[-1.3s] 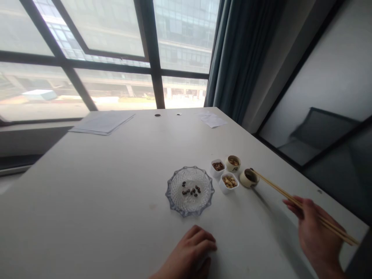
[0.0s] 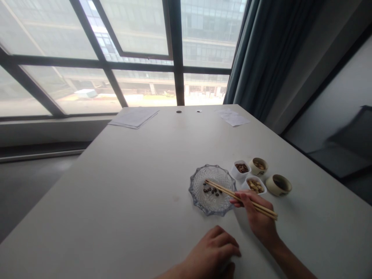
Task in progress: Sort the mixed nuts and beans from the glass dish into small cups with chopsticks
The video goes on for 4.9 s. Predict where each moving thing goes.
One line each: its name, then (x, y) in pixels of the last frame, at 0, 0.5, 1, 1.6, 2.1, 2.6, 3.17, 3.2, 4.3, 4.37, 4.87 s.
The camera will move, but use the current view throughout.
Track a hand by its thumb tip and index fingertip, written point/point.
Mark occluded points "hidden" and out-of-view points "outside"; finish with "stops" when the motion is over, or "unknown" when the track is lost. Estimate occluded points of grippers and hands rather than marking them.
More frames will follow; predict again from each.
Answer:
pair of wooden chopsticks: (242, 199) (245, 201) (247, 202) (246, 202) (249, 204) (263, 209) (260, 210) (261, 211) (265, 209) stops
right hand: (241, 193)/(235, 197) (245, 194)/(237, 198) (246, 196)/(240, 198) (246, 195)/(239, 198) (248, 196)/(241, 200) (258, 200)/(251, 203) (254, 199)/(248, 205) (256, 200)/(250, 205) (260, 198)/(251, 204) stops

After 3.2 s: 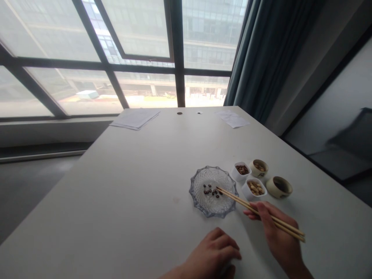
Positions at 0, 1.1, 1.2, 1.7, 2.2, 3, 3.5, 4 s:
pair of wooden chopsticks: (261, 213) (265, 210) (263, 210) (264, 212) (357, 222) (264, 217) (267, 219) (264, 216)
small dark bean: (221, 194) (221, 194) (221, 194) (222, 191) (288, 174) hidden hidden hidden
right hand: (257, 202)/(250, 207) (260, 200)/(251, 206) (258, 199)/(249, 204) (258, 200)/(250, 204) outside/(346, 217) (255, 206)/(247, 213) (255, 207)/(249, 216) (253, 205)/(248, 216)

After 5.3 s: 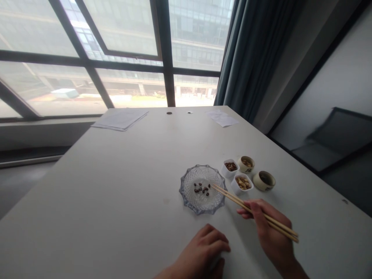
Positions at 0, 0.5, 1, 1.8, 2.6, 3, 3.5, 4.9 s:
pair of wooden chopsticks: (256, 212) (244, 209) (246, 209) (246, 211) (280, 231) (325, 205) (250, 204) (327, 213)
small dark bean: (209, 186) (209, 186) (213, 188) (215, 189) (228, 180) (266, 175) hidden hidden
small dark bean: (206, 189) (206, 189) (206, 189) (206, 189) (206, 189) (206, 189) (206, 189) (269, 167)
right hand: (250, 202)/(244, 206) (238, 199)/(232, 206) (240, 201)/(234, 209) (236, 202)/(234, 217) (268, 222)/(257, 220) (316, 190)/(307, 193) (246, 196)/(239, 201) (334, 209)/(315, 204)

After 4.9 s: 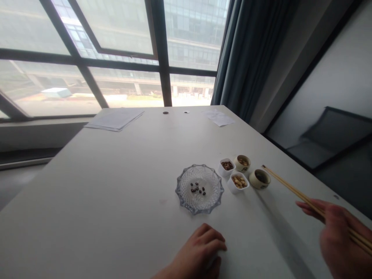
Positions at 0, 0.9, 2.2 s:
pair of wooden chopsticks: (319, 209) (241, 213) (241, 214)
right hand: (325, 205)/(307, 201) (234, 205)/(227, 212) (236, 205)/(229, 215)

